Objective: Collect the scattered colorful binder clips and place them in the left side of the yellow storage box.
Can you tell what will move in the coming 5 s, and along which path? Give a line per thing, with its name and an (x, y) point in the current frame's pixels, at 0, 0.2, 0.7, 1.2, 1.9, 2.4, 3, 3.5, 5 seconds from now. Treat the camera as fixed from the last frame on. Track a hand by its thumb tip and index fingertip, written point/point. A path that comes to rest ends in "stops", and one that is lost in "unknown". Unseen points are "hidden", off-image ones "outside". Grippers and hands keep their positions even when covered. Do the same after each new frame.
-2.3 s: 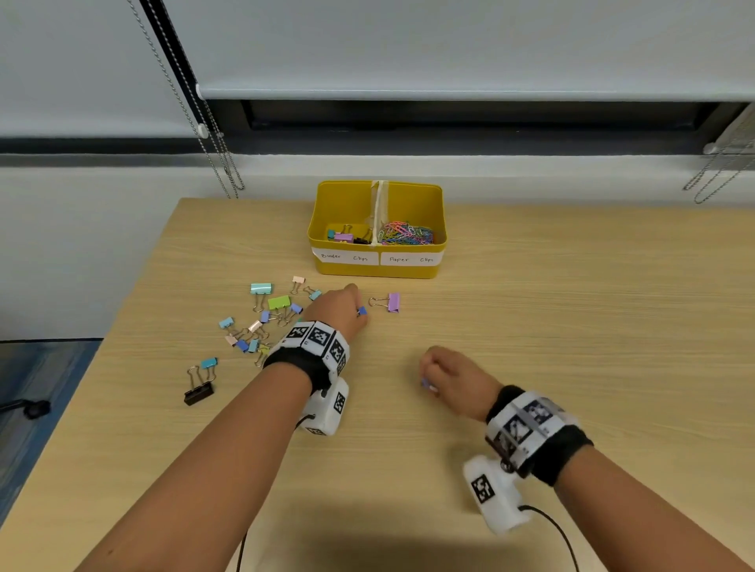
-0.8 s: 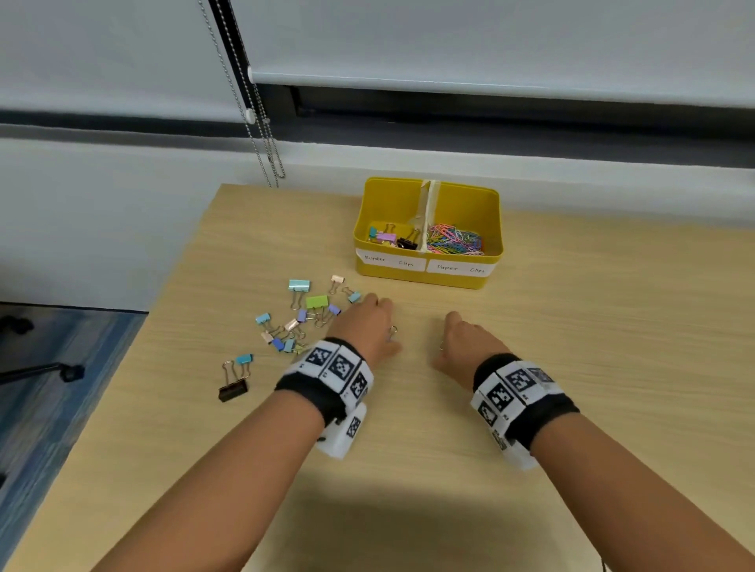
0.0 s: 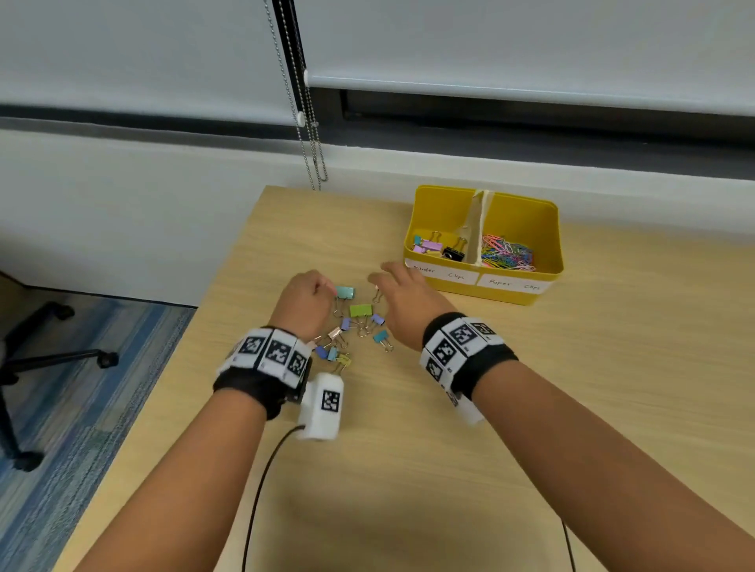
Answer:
large mint binder clip: (344, 292) (344, 292) (318, 265) (337, 289) (358, 316) (389, 277) (432, 221) hidden hidden
large green binder clip: (360, 310) (360, 310) (360, 310) (360, 310) (365, 318) (362, 322) (407, 279) (444, 243) (444, 243)
small cream binder clip: (386, 293) (386, 294) (423, 330) hidden hidden hidden hidden hidden hidden
small turquoise binder clip: (381, 336) (381, 336) (381, 336) (378, 335) (403, 343) (420, 348) (420, 348) (423, 349) hidden
small lavender binder clip: (377, 320) (377, 320) (377, 320) (377, 320) (411, 337) (444, 215) hidden hidden hidden
large black binder clip: (278, 397) (278, 397) (278, 397) (278, 397) (278, 397) (278, 397) (278, 397) (278, 397) (273, 357)
left hand: (323, 282)/(334, 292) (357, 296)/(325, 289) (311, 259)/(331, 265) (355, 293)/(351, 295) (367, 318)/(359, 309) (356, 334)/(367, 311) (434, 226)/(427, 213) (408, 248)/(392, 254) (283, 349)/(281, 349)
right hand: (397, 312)/(370, 276) (400, 321)/(375, 298) (418, 315)/(417, 313) (376, 340)/(389, 323) (410, 340)/(423, 339) (441, 218)/(451, 214) (466, 306)/(460, 298) (432, 356)/(429, 337) (348, 360)/(345, 341)

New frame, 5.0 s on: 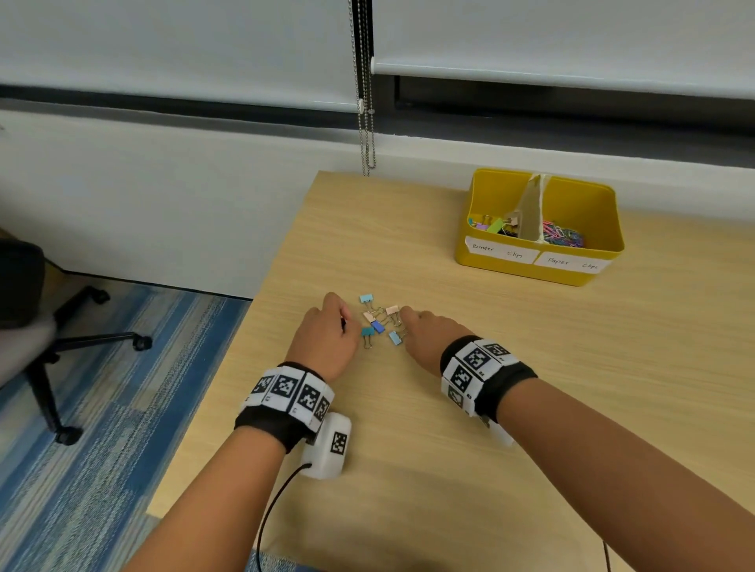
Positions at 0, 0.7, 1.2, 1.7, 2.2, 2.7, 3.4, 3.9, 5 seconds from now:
small lavender binder clip: (434, 330) (434, 330) (434, 330) (434, 330) (447, 320) (438, 313) (427, 305) hidden hidden
small teal binder clip: (367, 333) (378, 341) (529, 194) hidden hidden hidden hidden hidden hidden
small dark blue binder clip: (377, 327) (377, 327) (377, 327) (377, 327) (377, 327) (377, 327) (377, 327) (426, 337) hidden
small pink binder clip: (369, 316) (369, 316) (370, 318) (371, 320) (371, 323) (363, 311) (350, 293) hidden hidden
small pale peach binder clip: (392, 310) (392, 310) (392, 310) (392, 310) (392, 310) (392, 310) (392, 310) (393, 310) (513, 209)
left hand: (352, 318)/(348, 318) (376, 344)/(367, 343) (509, 204)/(508, 200) (420, 240)/(429, 232) (368, 328)/(386, 303) (381, 317)/(381, 308) (343, 296)/(355, 294) (394, 294)/(385, 299) (520, 203)/(500, 189)
right hand: (410, 331)/(403, 315) (490, 229)/(483, 234) (549, 229)/(536, 211) (496, 315)/(485, 305) (445, 325)/(444, 319) (407, 341)/(395, 322) (396, 305)/(407, 302) (418, 348)/(431, 341) (572, 274)/(556, 271)

